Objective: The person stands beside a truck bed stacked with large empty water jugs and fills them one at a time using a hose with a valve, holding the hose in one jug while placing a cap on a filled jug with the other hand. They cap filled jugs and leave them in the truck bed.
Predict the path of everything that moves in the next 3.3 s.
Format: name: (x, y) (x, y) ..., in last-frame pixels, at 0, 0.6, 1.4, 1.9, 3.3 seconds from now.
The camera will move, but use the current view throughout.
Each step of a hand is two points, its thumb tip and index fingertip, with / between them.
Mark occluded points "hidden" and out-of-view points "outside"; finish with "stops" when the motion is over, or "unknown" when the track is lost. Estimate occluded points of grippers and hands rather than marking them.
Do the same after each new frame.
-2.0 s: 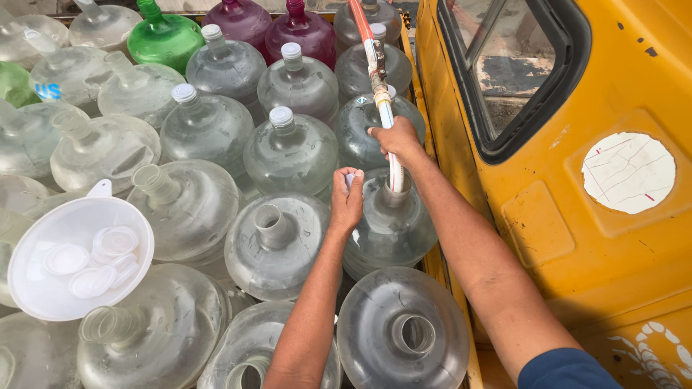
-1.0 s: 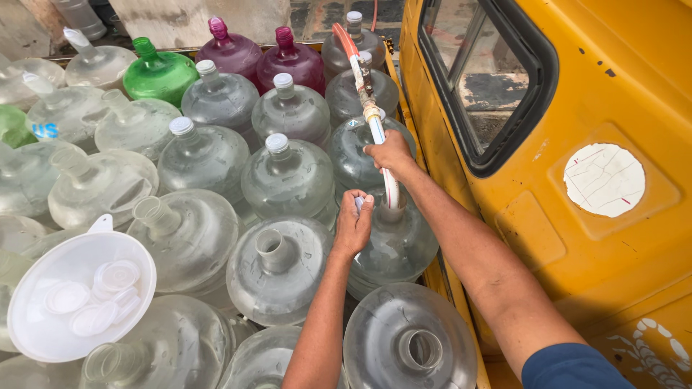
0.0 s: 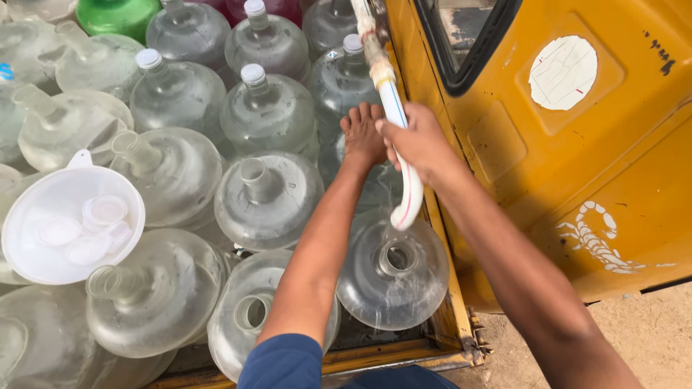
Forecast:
orange and white hose with valve: (375, 54) (373, 108) (370, 121) (359, 115) (348, 110)
left hand: (388, 144)/(379, 117) (385, 136)/(374, 118) (393, 246)/(375, 213) (371, 363)/(370, 360) (387, 203)/(359, 185)
right hand: (379, 124)/(384, 125) (370, 180)/(377, 171) (374, 172)/(380, 178) (365, 166)/(371, 173) (344, 142)/(350, 146)

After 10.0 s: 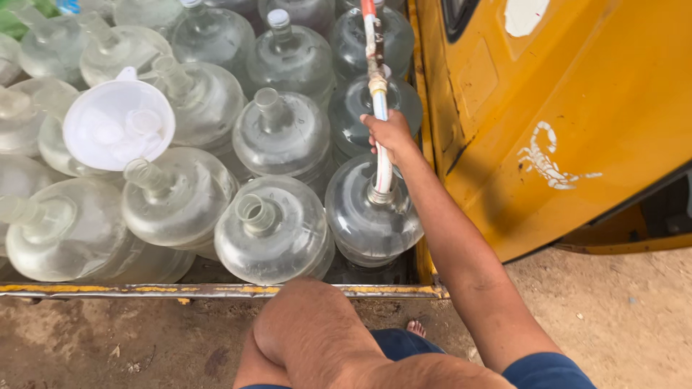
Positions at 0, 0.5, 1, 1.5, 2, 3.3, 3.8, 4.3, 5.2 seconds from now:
left hand: outside (422, 206)/(398, 159) (395, 168)/(394, 168) (394, 162)/(393, 162) stops

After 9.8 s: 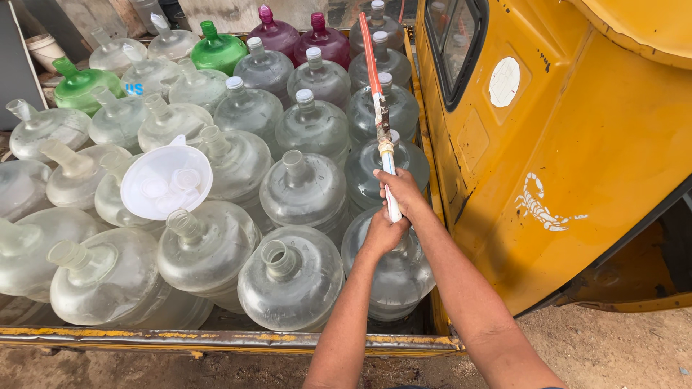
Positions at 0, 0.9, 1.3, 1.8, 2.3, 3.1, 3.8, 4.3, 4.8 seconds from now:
white plastic jug cap: hidden hidden hidden hidden hidden (303, 199) (364, 220) (370, 223) (377, 235)
left hand: (405, 220)/(405, 218) (404, 220)/(404, 218) (405, 220)/(405, 219) (394, 230)/(383, 208) (198, 194)/(183, 184) (308, 207)/(304, 194) (368, 223)/(356, 201) (385, 221)/(371, 208) (393, 230)/(386, 218)
right hand: (373, 169)/(380, 175) (373, 168)/(380, 174) (373, 171)/(380, 175) (374, 175)/(380, 177) (385, 177)/(392, 179) (386, 176)/(394, 180) (365, 176)/(372, 181) (367, 170)/(372, 177) (368, 171)/(374, 176)

